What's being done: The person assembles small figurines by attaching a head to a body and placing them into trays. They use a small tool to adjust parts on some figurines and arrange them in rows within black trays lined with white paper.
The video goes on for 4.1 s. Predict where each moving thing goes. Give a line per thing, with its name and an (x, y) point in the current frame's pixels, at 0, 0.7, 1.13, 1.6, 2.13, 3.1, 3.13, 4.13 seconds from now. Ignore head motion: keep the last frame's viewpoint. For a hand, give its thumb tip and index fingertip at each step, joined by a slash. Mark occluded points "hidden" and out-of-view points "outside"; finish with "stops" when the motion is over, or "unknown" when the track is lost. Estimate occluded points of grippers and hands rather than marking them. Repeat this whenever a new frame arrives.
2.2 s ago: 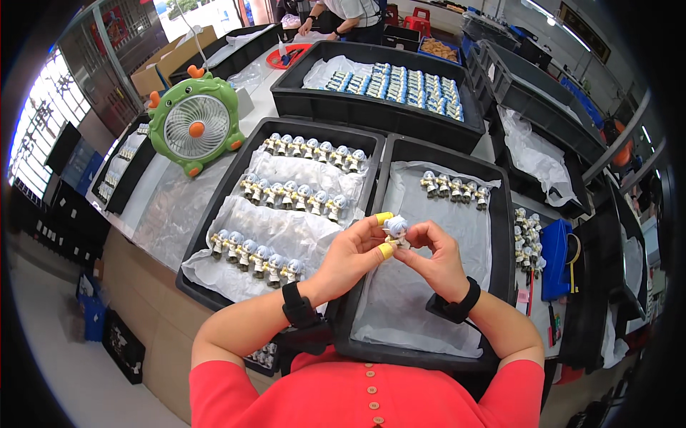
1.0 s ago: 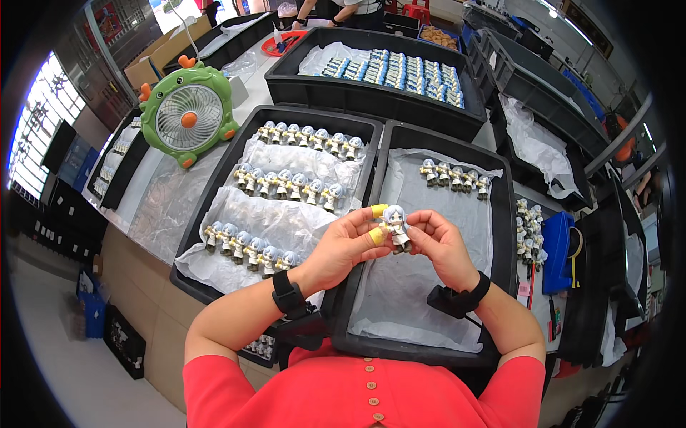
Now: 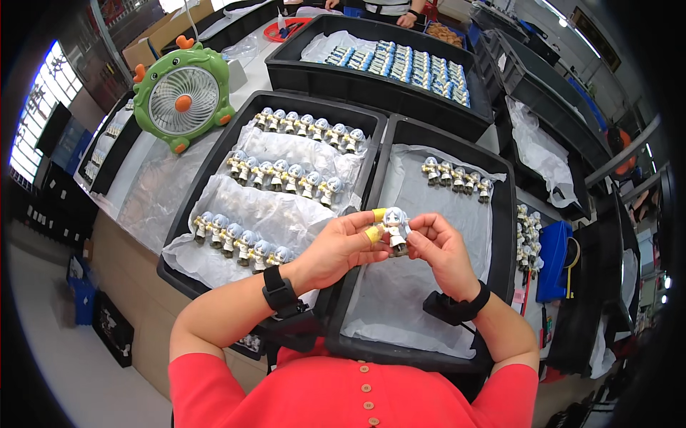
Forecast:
left hand: (380, 227)/(392, 217) (385, 231)/(393, 218) (388, 235)/(396, 218) (389, 239)/(398, 224) (378, 226)/(397, 212) (376, 216)/(400, 210) (376, 216)/(399, 210) (371, 211)/(388, 208)
right hand: (412, 235)/(410, 227) (416, 229)/(411, 229) (415, 229)/(410, 228) (411, 234)/(409, 229) (398, 257)/(405, 238) (390, 269)/(405, 220) (390, 270)/(405, 219) (403, 254)/(416, 229)

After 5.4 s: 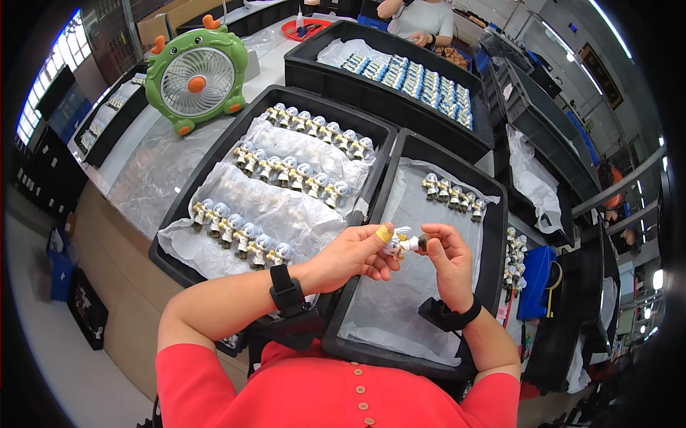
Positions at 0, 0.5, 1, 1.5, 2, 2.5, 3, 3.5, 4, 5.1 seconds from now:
blue-haired figurine in white robe: (403, 243) (402, 246) (400, 245) (400, 246) (398, 248) (401, 250) (403, 255) (515, 294) (527, 361) outside
left hand: (387, 223)/(397, 248) (385, 220)/(395, 254) (382, 217)/(392, 252) (381, 217)/(392, 252) (381, 217)/(391, 253) (384, 221)/(392, 254) (389, 227)/(392, 251) (378, 231)/(387, 245) (374, 222)/(383, 235) (365, 221)/(377, 218)
right hand: (431, 241)/(423, 232) (424, 250)/(420, 234) (424, 253)/(421, 232) (418, 260)/(420, 229) (407, 269)/(416, 235) (407, 265)/(416, 236) (410, 263)/(413, 240) (507, 306)/(516, 291) (517, 370)/(523, 362) outside

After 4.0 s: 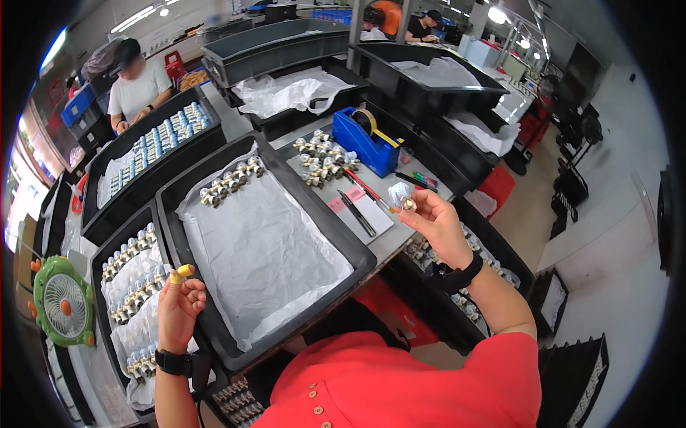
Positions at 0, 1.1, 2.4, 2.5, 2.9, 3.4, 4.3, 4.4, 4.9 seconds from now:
blue-haired figurine in white robe: (403, 198) (500, 294) hidden hidden hidden hidden hidden hidden hidden
blue-haired figurine in white robe: (209, 198) (209, 198) (209, 198) (209, 198) (217, 202) (186, 224) (189, 245) (190, 247) (188, 251)
left hand: (171, 271)/(190, 269) (173, 275)/(185, 263) (210, 280)/(219, 271) (213, 285)/(224, 275) (202, 283)/(211, 271) (133, 296)/(119, 261) (186, 251)/(170, 224) (189, 253)/(174, 227) (189, 256)/(174, 233)
right hand: (404, 213)/(403, 202) (502, 303)/(506, 297) (215, 208)/(215, 198) (222, 209)/(224, 194) (221, 203)/(228, 200) (202, 239)/(195, 239) (206, 250)/(198, 258) stops

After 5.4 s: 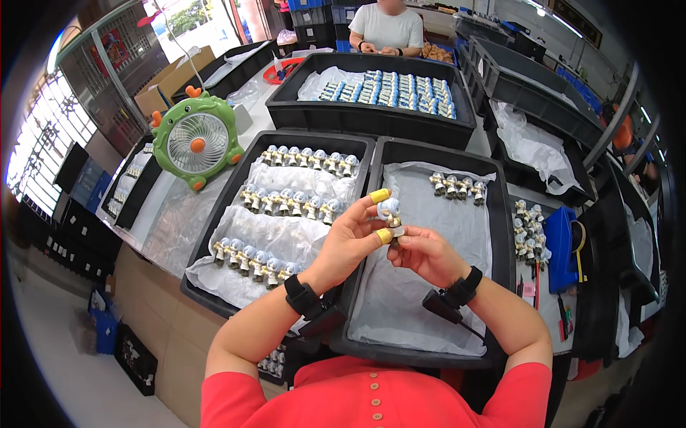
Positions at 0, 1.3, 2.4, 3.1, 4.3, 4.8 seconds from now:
left hand: (389, 234)/(386, 193) (387, 238)/(391, 203) (378, 222)/(389, 201) (374, 218)/(385, 201) (378, 222)/(392, 215) (378, 222)/(391, 208)
right hand: (403, 237)/(389, 238) (400, 241)/(405, 229) (397, 249)/(411, 226) (409, 232)/(388, 237) (418, 228)/(405, 236) (400, 255)/(409, 237)

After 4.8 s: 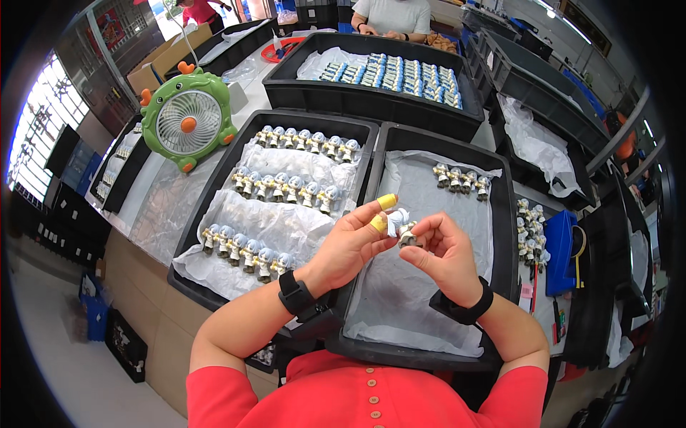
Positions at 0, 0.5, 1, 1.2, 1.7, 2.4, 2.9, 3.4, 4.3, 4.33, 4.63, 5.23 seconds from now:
blue-haired figurine in white robe: (401, 228) (399, 226) (398, 226) (396, 227) (396, 223) (388, 222) (390, 226) (394, 228) (395, 237) (395, 237) (396, 237) (362, 204)
slim black craft knife: hidden hidden hidden hidden hidden hidden hidden hidden (511, 304) (511, 304) (552, 273) (411, 241)
left hand: (382, 215)/(395, 200) (381, 211)/(390, 185) (380, 210)/(389, 185) (379, 209)/(389, 188) (380, 211)/(388, 191) (385, 223)/(387, 194) (388, 229)/(392, 201) (386, 226)/(391, 202) (386, 234)/(392, 216) (386, 234)/(392, 216) (387, 232)/(394, 210) (356, 199)/(361, 169)
right hand: (404, 252)/(415, 233) (399, 253)/(416, 226) (398, 256)/(413, 228) (400, 257)/(412, 230) (403, 252)/(413, 236) (416, 237)/(411, 231) (408, 248)/(410, 237) (428, 237)/(422, 231) (513, 297)/(520, 297) (512, 298)/(519, 295) (550, 266)/(546, 257) (403, 250)/(396, 210)

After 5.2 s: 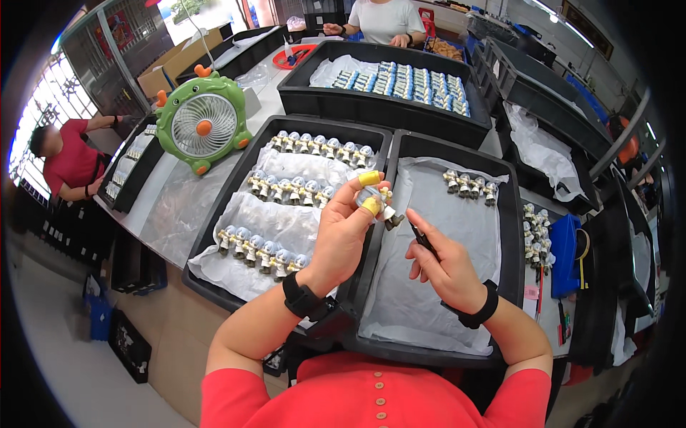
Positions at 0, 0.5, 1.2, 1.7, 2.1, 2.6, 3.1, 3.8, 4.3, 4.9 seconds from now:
blue-haired figurine in white robe: (379, 207) (381, 212) (384, 216) (384, 217) (383, 217) hidden hidden (393, 226) (383, 216) (383, 215)
slim black craft knife: (424, 242) (422, 249) (419, 252) (420, 252) (419, 252) (419, 252) (419, 252) (448, 247) (425, 253) (420, 254)
left hand: (375, 201)/(379, 174) (382, 207)/(381, 179) (388, 214)/(388, 187) stops
right hand: (418, 251)/(411, 212) (419, 259)/(410, 219) (418, 266)/(409, 225) (419, 265)/(409, 226) (418, 265)/(410, 227) (418, 264)/(410, 226) (417, 265)/(410, 225) (431, 229)/(425, 236) (417, 258)/(410, 219) (412, 260)/(407, 219)

